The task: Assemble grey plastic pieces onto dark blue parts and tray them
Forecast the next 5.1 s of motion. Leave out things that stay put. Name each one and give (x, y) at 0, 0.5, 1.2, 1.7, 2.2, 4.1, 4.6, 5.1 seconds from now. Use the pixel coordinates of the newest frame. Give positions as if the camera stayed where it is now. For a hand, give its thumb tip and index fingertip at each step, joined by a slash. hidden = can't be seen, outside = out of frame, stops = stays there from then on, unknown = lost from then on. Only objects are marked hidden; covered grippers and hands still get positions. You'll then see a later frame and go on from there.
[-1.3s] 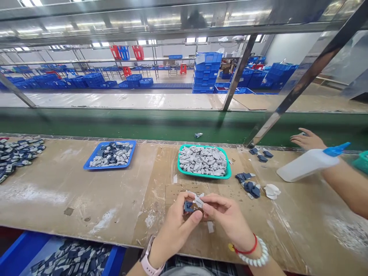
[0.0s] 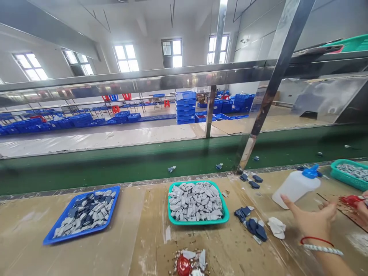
white glue bottle with blue nozzle: (296, 188) (292, 180) outside outside outside hidden (285, 191) (285, 191)
dark blue plastic part: (171, 169) (168, 166) (244, 233) stops
dark blue plastic part: (219, 166) (219, 166) (219, 166) (219, 166) (219, 166) (169, 166) hidden hidden
right hand: (278, 193)/(328, 195) (275, 173)/(309, 177) outside/(287, 233) outside outside unknown

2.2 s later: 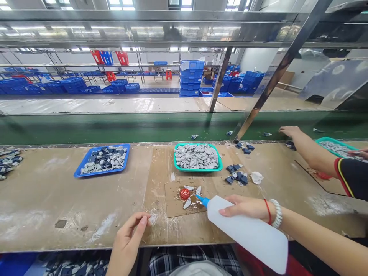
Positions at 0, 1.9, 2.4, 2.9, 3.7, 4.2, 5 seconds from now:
white glue bottle with blue nozzle: (246, 232) hidden (267, 149) stops
dark blue plastic part: (194, 136) (171, 124) hidden hidden (158, 189) (166, 194) (162, 197)
small grey plastic piece: hidden hidden hidden hidden (217, 158) (220, 185) (225, 188)
left hand: (147, 218)/(150, 220) (168, 131)/(164, 131) unknown

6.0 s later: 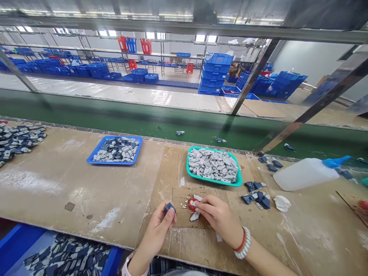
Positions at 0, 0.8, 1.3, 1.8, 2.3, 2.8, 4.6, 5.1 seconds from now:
dark blue plastic part: (170, 209) (198, 213) hidden hidden hidden hidden hidden hidden
dark blue plastic part: (180, 133) (180, 133) (180, 133) (180, 133) (163, 117) (157, 181) hidden hidden
dark blue plastic part: (220, 140) (220, 140) (220, 140) (220, 140) (220, 140) (220, 140) (220, 140) (168, 127)
left hand: (173, 208)/(175, 215) (205, 212)/(207, 218) unknown
right hand: (199, 206)/(194, 207) (214, 234)/(200, 225) (208, 172)/(206, 171) (210, 168)/(205, 170) (213, 166)/(208, 168) (219, 220)/(213, 214) (207, 172)/(206, 171) (227, 189)/(223, 188)

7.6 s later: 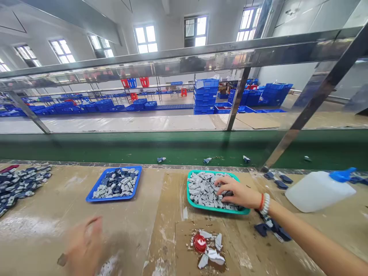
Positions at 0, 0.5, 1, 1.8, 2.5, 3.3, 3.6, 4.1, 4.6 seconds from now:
dark blue plastic part: (161, 159) (162, 155) (163, 152) (206, 273) (193, 275) hidden hidden hidden hidden
small grey plastic piece: hidden (244, 237) (222, 248) (232, 255) outside hidden hidden hidden hidden
dark blue plastic part: (207, 160) (207, 160) (207, 160) (207, 160) (207, 160) (207, 160) (172, 152) (169, 169) (184, 260)
small grey plastic piece: hidden hidden hidden hidden hidden (220, 181) (238, 193) (228, 253) (232, 255)
right hand: (221, 199)/(219, 197) (249, 241)/(241, 233) (232, 257)/(226, 255) (242, 265)/(235, 256) outside (219, 183)/(215, 182) (240, 198)/(232, 191) (235, 259)/(231, 260) (238, 258)/(232, 259)

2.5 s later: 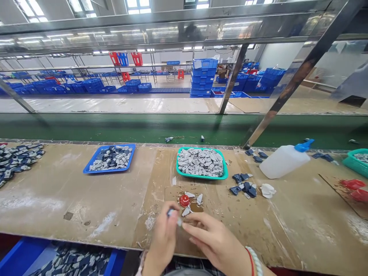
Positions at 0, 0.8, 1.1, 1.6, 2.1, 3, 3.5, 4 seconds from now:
dark blue plastic part: (169, 140) (169, 140) (160, 127) (157, 142) (168, 210) (188, 221) hidden hidden
small grey plastic piece: hidden (203, 155) (216, 162) (204, 207) (206, 207) hidden hidden hidden
left hand: (169, 210)/(174, 214) (116, 172)/(116, 170) (165, 128)/(164, 126) (157, 146)/(156, 144) (174, 213)/(172, 213) (193, 219)/(199, 213) unknown
right hand: (200, 230)/(187, 223) (202, 157)/(199, 156) (216, 165)/(211, 162) (208, 209)/(205, 211) (209, 207)/(205, 210) (202, 241)/(189, 234) (194, 160)/(190, 160) (188, 168)/(186, 161)

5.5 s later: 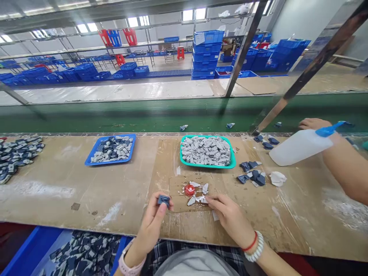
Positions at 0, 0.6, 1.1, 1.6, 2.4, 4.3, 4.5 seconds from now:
dark blue plastic part: (164, 202) (191, 204) hidden hidden hidden hidden hidden
dark blue plastic part: (183, 127) (183, 127) (183, 127) (183, 127) (160, 124) hidden hidden
small grey plastic piece: hidden hidden hidden (196, 162) (213, 183) hidden hidden
left hand: (164, 204)/(168, 199) (197, 204)/(201, 204) unknown
right hand: (213, 203)/(204, 201) (206, 217)/(190, 214) (204, 166)/(201, 163) (196, 166)/(196, 162) (213, 185)/(210, 182) (184, 155)/(184, 154) (180, 156)/(183, 156)

